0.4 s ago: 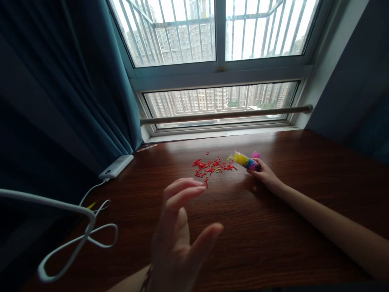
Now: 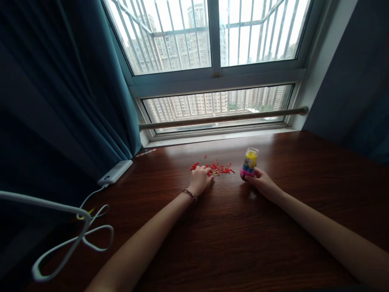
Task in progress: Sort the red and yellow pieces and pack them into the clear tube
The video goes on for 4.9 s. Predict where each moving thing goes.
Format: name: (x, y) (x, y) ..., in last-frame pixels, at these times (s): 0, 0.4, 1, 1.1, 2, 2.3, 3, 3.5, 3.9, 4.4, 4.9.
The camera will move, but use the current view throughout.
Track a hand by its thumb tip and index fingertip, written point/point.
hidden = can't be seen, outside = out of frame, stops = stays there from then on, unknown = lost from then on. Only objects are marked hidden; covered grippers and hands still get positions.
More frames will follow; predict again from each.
clear tube of colorful pieces: (249, 164) (246, 167) (244, 171) (244, 171) (244, 170) (244, 170) (260, 161) stops
pile of small red pieces: (215, 170) (215, 170) (215, 170) (215, 170) (215, 170) (215, 170) (215, 170) (215, 170) (215, 170) (205, 175) (211, 178)
left hand: (214, 177)/(212, 175) (217, 168)/(217, 170) (237, 160)/(239, 161) (238, 162)/(241, 163) (241, 156)/(240, 155) (238, 154)/(239, 154) (205, 168)/(208, 168) (194, 175)/(195, 172) (200, 180)/(199, 169) (195, 174)/(195, 167) (207, 168)/(206, 165)
right hand: (246, 177)/(244, 170) (245, 182)/(245, 172) (245, 185)/(244, 174) (245, 185)/(243, 174) (244, 184)/(243, 174) (244, 184)/(243, 174) (254, 171)/(258, 166) (255, 170)/(266, 161) (234, 189)/(230, 180) (213, 181)/(210, 176) (224, 160)/(221, 164)

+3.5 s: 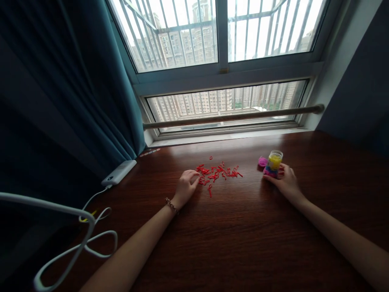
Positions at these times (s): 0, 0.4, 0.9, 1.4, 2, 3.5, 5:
pile of small red pieces: (218, 174) (218, 174) (211, 178) (217, 182) (214, 187) (219, 195) (220, 199)
left hand: (200, 178)/(201, 175) (206, 184)/(204, 172) (200, 177)/(200, 169) (213, 171)/(212, 167) (202, 162)/(210, 165) (210, 175)/(212, 171) unknown
right hand: (266, 174)/(278, 164) (244, 196)/(239, 186) (220, 186)/(216, 180) (232, 163)/(228, 167) (221, 175)/(218, 170) (229, 167)/(224, 176) (245, 214)/(237, 211)

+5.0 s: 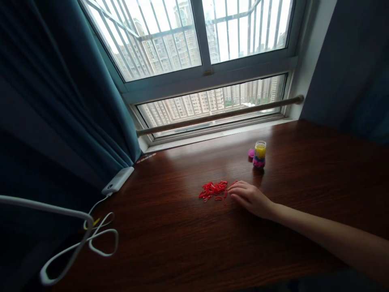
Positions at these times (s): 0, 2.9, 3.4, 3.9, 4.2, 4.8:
clear tube of colorful pieces: (260, 155) (260, 155) (242, 162) (251, 163) (246, 172) (244, 176)
right hand: (236, 199)/(229, 198) (258, 160)/(275, 147) (246, 168)/(246, 155) (249, 173)/(250, 163) (249, 181)/(246, 170) (246, 185)/(243, 173)

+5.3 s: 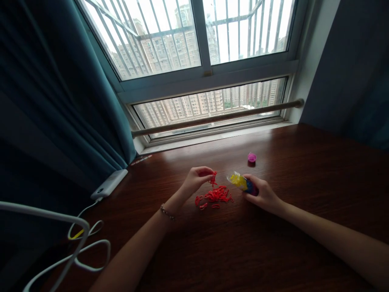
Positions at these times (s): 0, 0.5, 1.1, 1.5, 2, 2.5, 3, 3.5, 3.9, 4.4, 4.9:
clear tube of colorful pieces: (243, 183) (238, 191) (241, 189) (240, 190) (242, 190) (242, 188) (242, 188) (241, 186) (228, 182) (187, 186) (196, 192)
small bunch of red pieces: (213, 178) (219, 179) (225, 182) (227, 184) (229, 184) (230, 182) (230, 181) (232, 178) (220, 169) (194, 179) (203, 186)
left hand: (215, 177)/(215, 175) (220, 179)/(218, 177) (225, 183)/(225, 183) (226, 188)/(231, 184) (225, 186)/(232, 183) (228, 185)/(228, 177) (223, 179)/(227, 178) (225, 182)/(224, 169) (227, 183)/(225, 173) (191, 191)/(187, 180) (196, 196)/(196, 184)
right hand: (245, 193)/(241, 179) (242, 201)/(234, 187) (243, 199)/(237, 185) (242, 199)/(236, 186) (242, 199)/(236, 187) (241, 197)/(236, 187) (241, 198)/(236, 187) (241, 196)/(237, 184) (240, 208)/(236, 185) (224, 205)/(219, 189) (223, 191)/(223, 194)

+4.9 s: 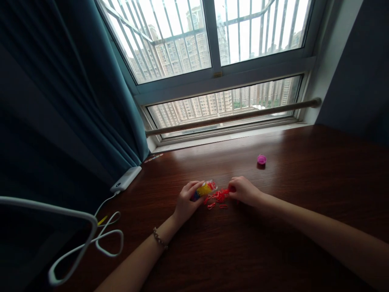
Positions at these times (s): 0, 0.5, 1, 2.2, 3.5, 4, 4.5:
small bunch of red pieces: (225, 192) (220, 193) (216, 191) (210, 188) (209, 186) hidden hidden
small bunch of red pieces: hidden hidden hidden hidden (224, 191) (218, 191) (214, 188)
left hand: (205, 195)/(204, 184) (209, 202)/(210, 188) (209, 202)/(209, 187) (206, 198)/(204, 184) (204, 194)/(204, 182) (210, 202)/(211, 189) (208, 198)/(207, 185)
right hand: (231, 192)/(231, 195) (221, 193)/(221, 192) (220, 190)/(219, 188) (220, 191)/(218, 176) (223, 192)/(222, 192) (220, 190)/(225, 190) (226, 186)/(221, 184)

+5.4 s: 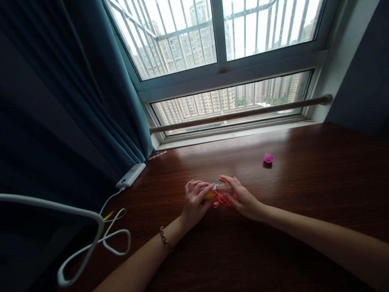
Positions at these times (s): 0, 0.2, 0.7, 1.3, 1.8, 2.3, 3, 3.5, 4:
clear tube of colorful pieces: (210, 193) (207, 190) (222, 195) (257, 176) (260, 183) (261, 184) (257, 196) (258, 192) (259, 193)
small bunch of red pieces: (218, 188) (214, 186) (216, 196) (254, 172) (255, 178) hidden hidden hidden hidden
small bunch of red pieces: hidden hidden hidden (224, 196) (232, 195) (231, 182) (235, 190) (239, 185) (241, 186)
left hand: (214, 198)/(214, 187) (211, 194)/(208, 183) (218, 206)/(213, 186) (225, 200)/(223, 197) (238, 208)/(237, 199) (233, 186)/(234, 185) (237, 191)/(236, 191) (236, 189)/(237, 181) (238, 188)/(239, 185)
right hand: (225, 195)/(221, 178) (230, 190)/(226, 175) (223, 204)/(220, 187) (257, 189)/(256, 176) (260, 195)/(259, 180) (263, 193)/(258, 179) (263, 206)/(252, 191) (262, 201)/(255, 188) (262, 202)/(255, 189)

